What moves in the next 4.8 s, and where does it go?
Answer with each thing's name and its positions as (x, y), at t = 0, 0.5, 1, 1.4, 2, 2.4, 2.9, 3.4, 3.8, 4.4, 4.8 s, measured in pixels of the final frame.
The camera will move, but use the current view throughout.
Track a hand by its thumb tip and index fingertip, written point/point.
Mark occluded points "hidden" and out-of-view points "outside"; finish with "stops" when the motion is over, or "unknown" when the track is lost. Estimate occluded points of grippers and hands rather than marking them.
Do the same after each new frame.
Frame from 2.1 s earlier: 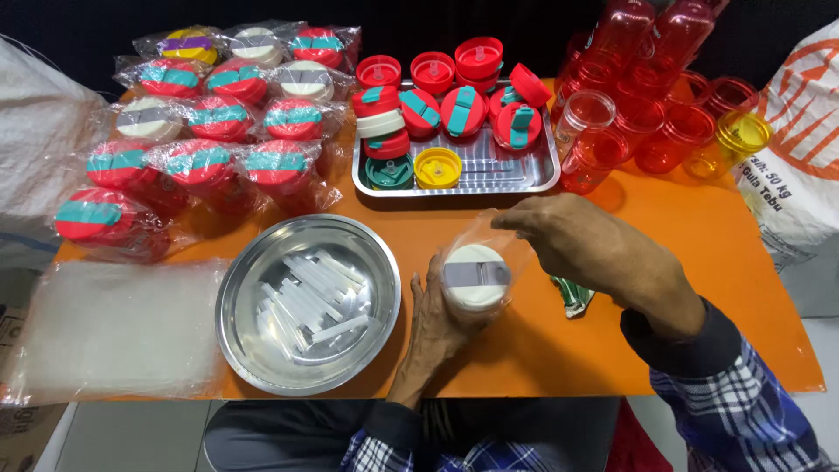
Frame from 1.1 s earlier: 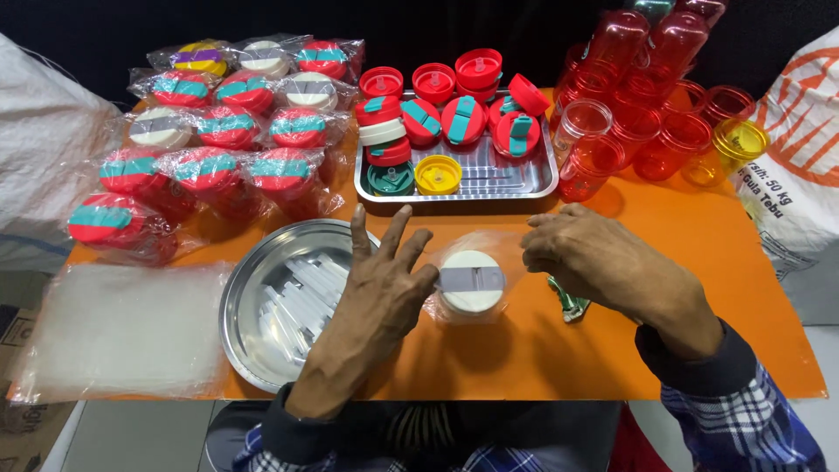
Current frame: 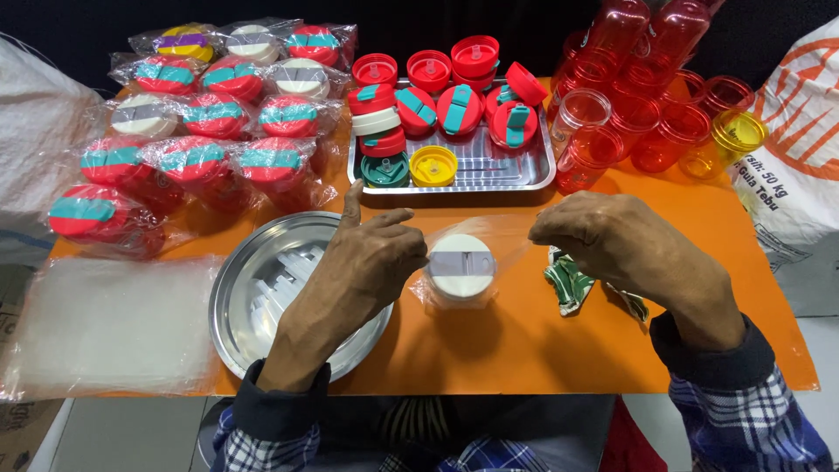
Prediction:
left hand: (422, 251)/(410, 265) (416, 249)/(413, 256) (425, 302)/(375, 196) (469, 288)/(417, 187) (458, 258)/(433, 200) (449, 250)/(431, 212) (448, 248)/(444, 229) (436, 260)/(436, 246) (431, 254)/(433, 251) (422, 258)/(432, 256) (411, 266)/(429, 266)
right hand: (555, 244)/(537, 241) (549, 240)/(529, 230) (562, 278)/(571, 166) (474, 307)/(473, 195) (464, 266)/(478, 188) (466, 251)/(470, 204) (464, 242)/(458, 231) (473, 246)/(466, 237) (483, 250)/(472, 243) (488, 255)/(476, 266) (490, 255)/(486, 272)

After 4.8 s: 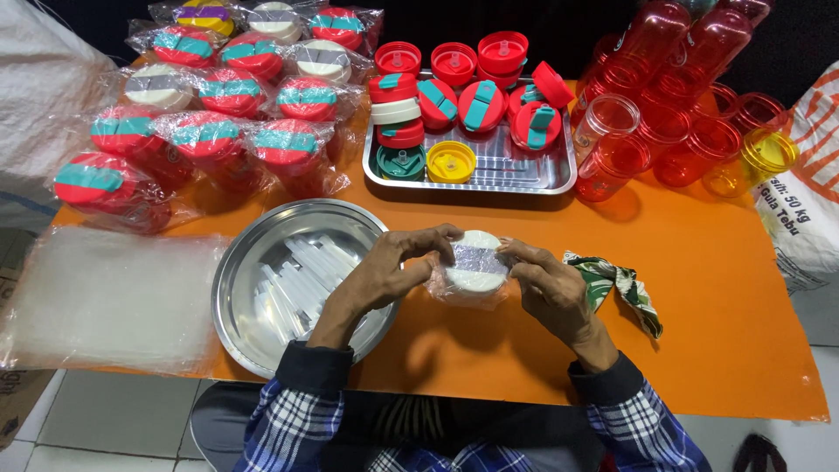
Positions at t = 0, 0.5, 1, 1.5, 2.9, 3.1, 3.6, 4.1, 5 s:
left hand: (434, 266)/(453, 268) (467, 295)/(449, 262) (465, 294)/(452, 261) (467, 290)/(473, 228) (464, 297)/(468, 214) (459, 296)/(473, 215) (437, 283)/(459, 202) (473, 290)/(446, 247) (445, 243)/(452, 224)
right hand: (515, 261)/(510, 278) (520, 258)/(514, 261) (533, 298)/(513, 291) (498, 288)/(500, 290) (440, 309)/(456, 221) (444, 310)/(466, 217) (450, 300)/(472, 223) (442, 271)/(507, 209) (494, 321)/(492, 217)

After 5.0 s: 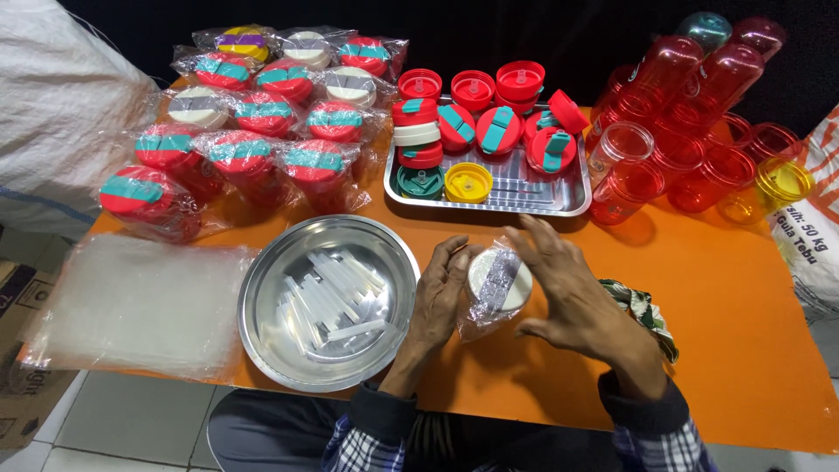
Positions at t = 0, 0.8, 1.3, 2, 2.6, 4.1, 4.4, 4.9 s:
white-lidded tumbler in clear plastic bag: (497, 283) (494, 280) (497, 286) (460, 228) (208, 188) (209, 209) stops
left hand: (464, 257)/(470, 239) (481, 271)/(474, 241) (491, 277)/(474, 248) (373, 266)/(367, 232) (260, 217)/(192, 198) (241, 227)/(214, 223) (228, 226)/(205, 223) (249, 227)/(196, 215)
right hand: (509, 336)/(510, 233) (481, 335)/(488, 244) (495, 332)/(490, 249) (453, 268)/(474, 186) (215, 232)/(226, 165) (207, 241)/(215, 177) (221, 235)/(215, 180) (238, 210)/(243, 160)

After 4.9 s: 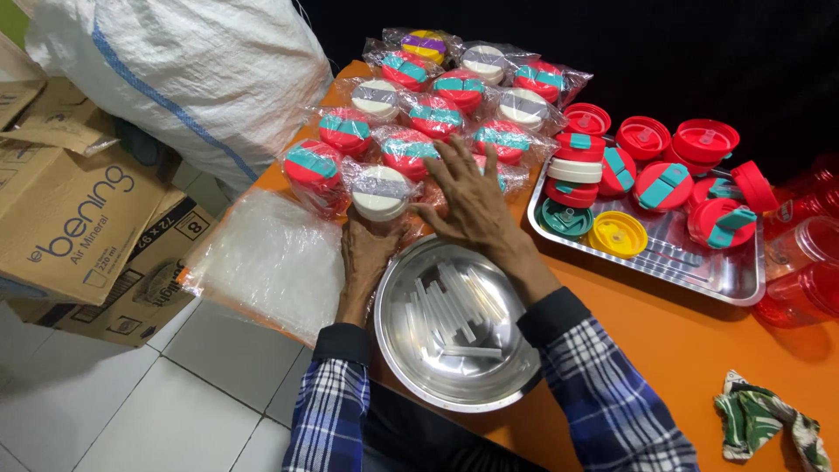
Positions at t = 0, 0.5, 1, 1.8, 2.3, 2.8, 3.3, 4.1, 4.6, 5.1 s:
green and white patterned cloth: (767, 420) (767, 420) (767, 420) (767, 420) (767, 420) (790, 439) (703, 391) (728, 416) stops
translucent red tumbler cup: (800, 296) (800, 296) (800, 296) (800, 296) (800, 296) (800, 296) (800, 296) (807, 304) (796, 329) (670, 332)
left hand: (405, 223)/(360, 198) (413, 229)/(357, 198) (381, 242)/(362, 214) (647, 353)/(646, 345) (641, 348)/(631, 341) (668, 349)/(632, 361) (692, 342)/(688, 332) (819, 352)/(831, 311) (793, 362)/(801, 327) (694, 372)/(675, 309)
right hand: (409, 207)/(423, 160) (484, 221)/(488, 209) (550, 257)/(540, 258) (597, 302)/(586, 316) (663, 341)/(662, 336) (720, 394)/(773, 384) (713, 339)/(715, 337) (799, 318)/outside (784, 340)/outside (679, 361)/(735, 327)

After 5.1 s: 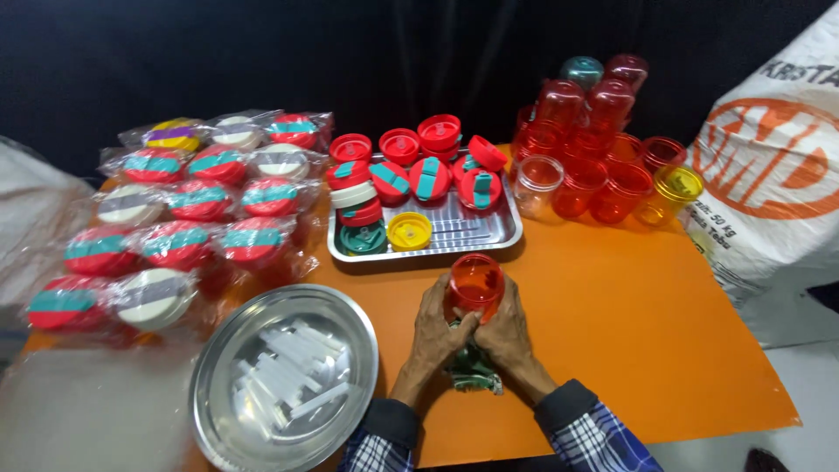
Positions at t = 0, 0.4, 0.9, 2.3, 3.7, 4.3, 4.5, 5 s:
green and white patterned cloth: (473, 368) (473, 368) (435, 344) hidden hidden hidden hidden (429, 352)
translucent red tumbler cup: (473, 288) (439, 281) (437, 281) (423, 298) (428, 300) (432, 304) (425, 306) (423, 306)
left hand: (481, 314)/(451, 272) (456, 296)/(421, 266) (426, 285)/(421, 274) (383, 282)/(392, 279) (406, 276)/(408, 272) (406, 283)/(413, 276) (402, 284)/(408, 282) (398, 286)/(403, 283)
right hand: (466, 312)/(490, 266) (455, 328)/(480, 291) (433, 359)/(432, 350) (453, 335)/(431, 320) (421, 349)/(420, 333) (414, 348)/(407, 308) (407, 352)/(401, 314) (460, 322)/(416, 325)

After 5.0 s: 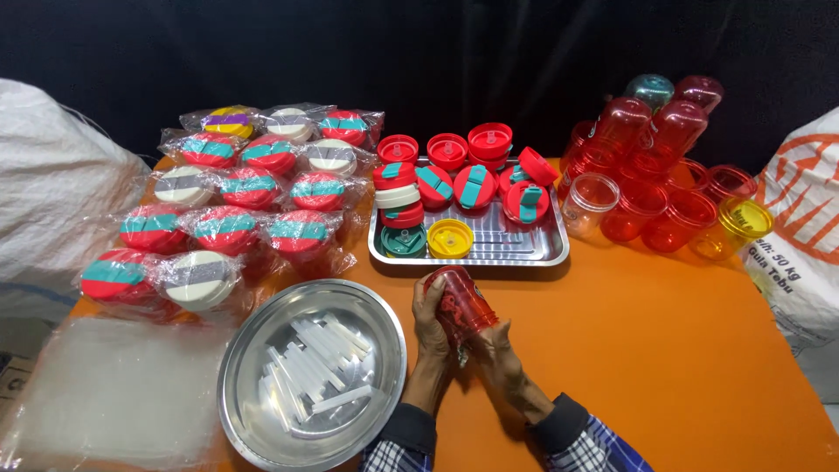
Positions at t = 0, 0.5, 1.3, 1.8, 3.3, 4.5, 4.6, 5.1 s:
green and white patterned cloth: (463, 350) hidden hidden hidden (542, 289) (478, 306) (484, 290) (482, 293)
left hand: (440, 280)/(443, 278) (433, 282)/(444, 282) (426, 276)/(436, 282) (436, 282)/(443, 276) (441, 278)/(446, 267) (448, 280)/(457, 280) (458, 284)/(468, 277) (455, 289)/(469, 274)
right hand: (500, 322)/(453, 322) (502, 318)/(450, 321) (441, 367)/(428, 303) (506, 324)/(445, 326) (549, 312)/(557, 295) (488, 336)/(479, 304) (493, 316)/(485, 285) (500, 323)/(491, 292)

